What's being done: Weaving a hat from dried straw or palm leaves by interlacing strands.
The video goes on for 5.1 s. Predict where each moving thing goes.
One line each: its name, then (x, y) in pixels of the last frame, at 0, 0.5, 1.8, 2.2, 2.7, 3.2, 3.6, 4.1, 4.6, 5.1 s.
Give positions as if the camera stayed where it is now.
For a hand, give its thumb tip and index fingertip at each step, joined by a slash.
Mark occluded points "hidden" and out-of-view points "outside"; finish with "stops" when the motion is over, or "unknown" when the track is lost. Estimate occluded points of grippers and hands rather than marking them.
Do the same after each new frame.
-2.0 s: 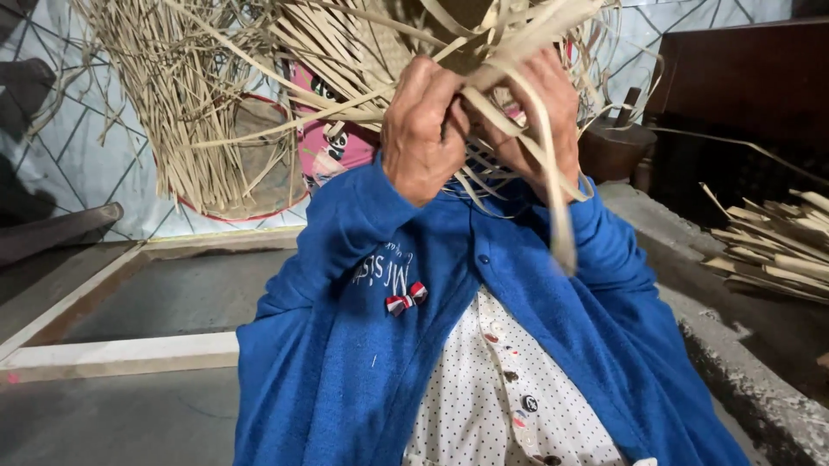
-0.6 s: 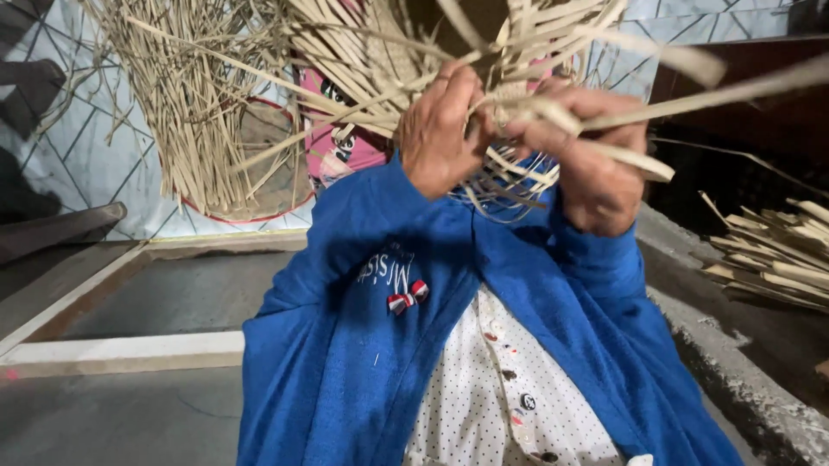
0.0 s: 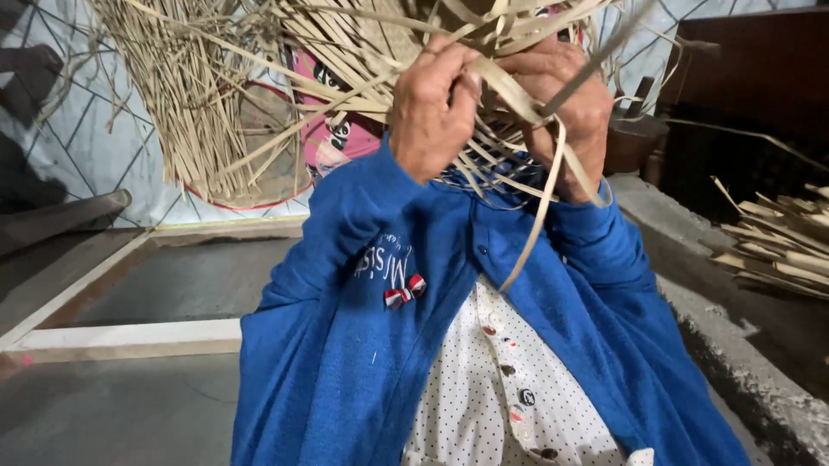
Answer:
partly woven straw hat: (440, 39) (447, 41) (455, 40) (455, 44) (461, 49) (469, 44) (477, 38) (470, 19) (489, 11) (488, 6)
left hand: (468, 72)/(477, 69) (469, 75)/(475, 60) (493, 68)/(507, 55) (494, 64)/(497, 60) (506, 61)/(504, 66) (504, 64)/(493, 70) (507, 60)/(499, 61) (513, 9)/(494, 24) outside (487, 52)/(473, 74)
right hand: (504, 98)/(498, 84) (535, 106)/(527, 112) (541, 58)/(536, 80) (525, 79)/(533, 62) (582, 212)/(578, 206) (529, 113)/(528, 96) (522, 73)/(535, 83) (506, 92)/(514, 110) (512, 85)/(515, 89) (545, 39)/(531, 30)

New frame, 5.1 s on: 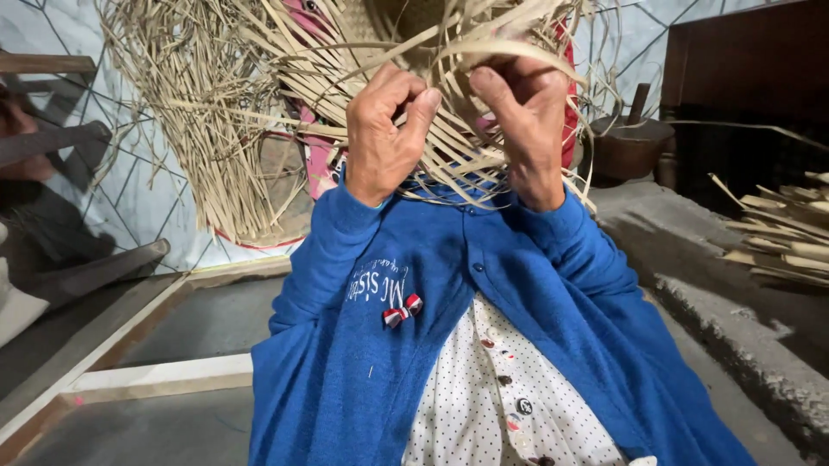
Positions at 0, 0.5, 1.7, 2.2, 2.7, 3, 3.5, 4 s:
partly woven straw hat: (427, 52) (413, 54) (411, 48) (412, 59) (408, 56) (425, 55) (421, 55) (421, 69)
left hand: (434, 89)/(428, 108) (441, 110)/(429, 113) (413, 87)/(408, 107) (409, 110)/(415, 123) (422, 128)/(433, 127) (440, 112)/(446, 113) (440, 115)/(438, 123) (451, 131)/(449, 139)
right hand: (474, 74)/(468, 66) (442, 144)/(445, 138) (456, 126)/(455, 122) (519, 116)/(513, 127) (442, 140)/(433, 126) (456, 151)/(452, 146) (465, 201)/(456, 193) (458, 159)/(467, 148)

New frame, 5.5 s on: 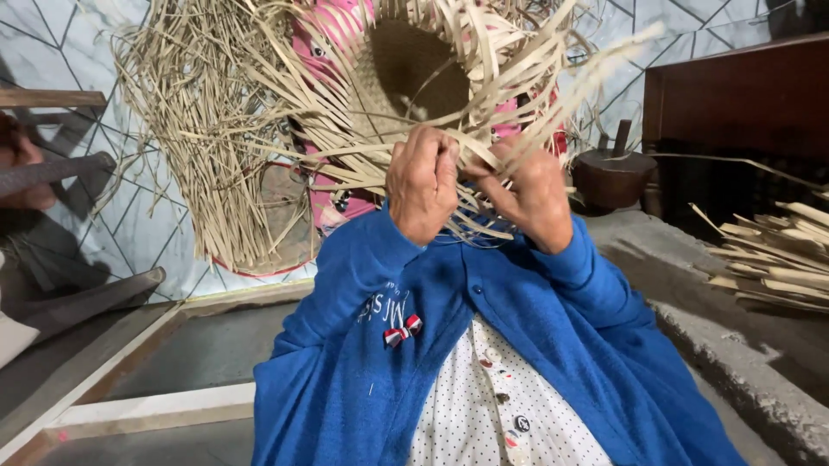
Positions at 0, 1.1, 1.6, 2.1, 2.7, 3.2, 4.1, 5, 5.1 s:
long single straw strand: hidden hidden hidden hidden hidden hidden hidden (633, 282) (562, 291)
left hand: (448, 146)/(452, 155) (457, 137)/(454, 137) (464, 149)/(466, 152) (457, 143)/(461, 142) (454, 139)/(460, 125) (465, 134)/(458, 138) (440, 138)/(443, 138) (431, 158)/(411, 151) (433, 157)/(417, 145)
right hand: (471, 174)/(480, 167) (469, 175)/(476, 169) (483, 151)/(487, 142) (496, 141)/(495, 126) (487, 169)/(490, 161) (544, 283)/(536, 269) (456, 136)/(454, 125) (569, 291)/(563, 281) (510, 302)/(506, 292)

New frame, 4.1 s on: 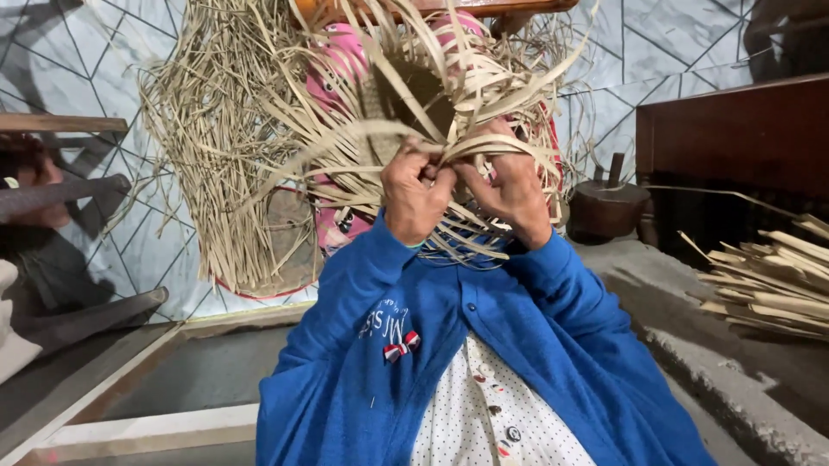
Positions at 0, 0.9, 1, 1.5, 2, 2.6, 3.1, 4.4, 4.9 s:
partly woven straw hat: (421, 114) (416, 119) (412, 118) (405, 124) (404, 130) stops
long single straw strand: hidden (615, 292) (552, 303) (332, 343) (299, 347) (319, 345) stops
left hand: (442, 165)/(444, 164) (433, 181)/(415, 175) (434, 180)/(420, 169) (416, 167)/(406, 164) (413, 180)/(418, 193) (424, 179)/(432, 180) (431, 178)/(433, 188) (433, 173)/(439, 179) (440, 180)/(442, 181)
right hand: (456, 162)/(454, 152) (557, 301)/(552, 292) (503, 310)/(500, 301) (467, 183)/(469, 161) (432, 186)/(428, 165) (436, 207)/(442, 201) (444, 202)/(454, 202) (445, 187)/(452, 187) (461, 193)/(470, 193)

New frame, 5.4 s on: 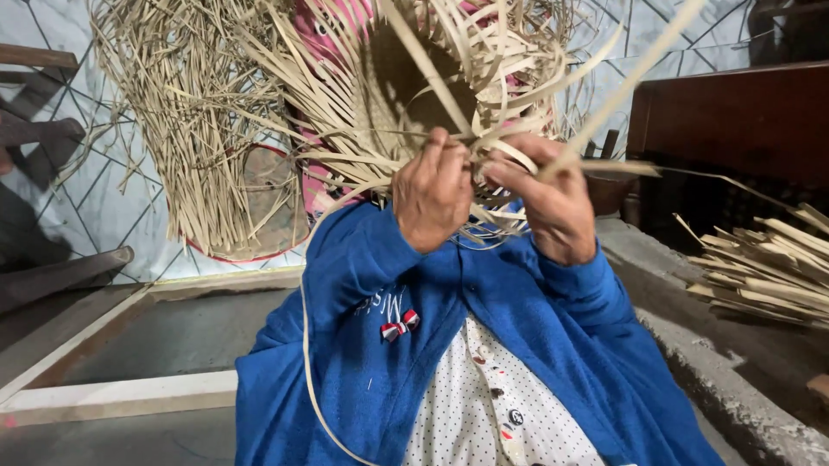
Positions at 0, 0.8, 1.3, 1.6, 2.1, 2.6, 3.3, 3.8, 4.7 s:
long single straw strand: (306, 321) (321, 320) (322, 320) (322, 319) (322, 319) (328, 319) (333, 319) (339, 319) hidden
left hand: (461, 161)/(466, 159) (456, 133)/(460, 141) (472, 144)/(469, 144) (474, 150)/(467, 150) (460, 145)/(466, 152) (466, 135)/(467, 131) (476, 140)/(469, 135) (459, 127)/(466, 124) (205, 118)/(149, 116)
right hand: (484, 170)/(490, 167) (467, 173)/(481, 168) (481, 161)/(484, 157) (481, 165)/(485, 161) (510, 138)/(509, 128) (631, 341)/(621, 330) (467, 215)/(476, 214) (687, 450)/(671, 458) (468, 139)/(471, 112)

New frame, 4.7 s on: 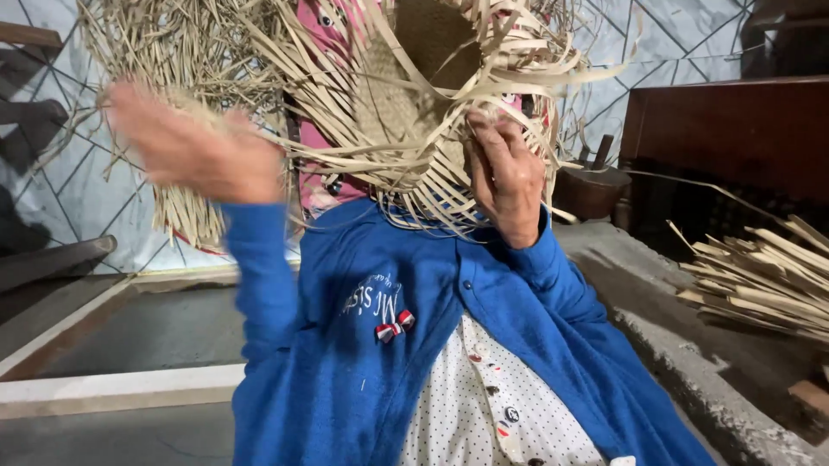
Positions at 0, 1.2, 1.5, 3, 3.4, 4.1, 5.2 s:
partly woven straw hat: (427, 84) (424, 82) (427, 76) (424, 95) (421, 73) (433, 45) (434, 54)
left hand: (197, 108)/(138, 103) (434, 128)/(437, 133) (436, 132)/(441, 138) (452, 153)/(453, 160) (450, 126)/(457, 129) (471, 122)/(467, 121) (474, 106)/(474, 102)
right hand: (470, 140)/(474, 112) (475, 158)/(473, 138) (451, 147)/(448, 120) (495, 174)/(497, 170) (469, 141)/(470, 127) (493, 101)/(494, 105) (485, 115)/(489, 114)

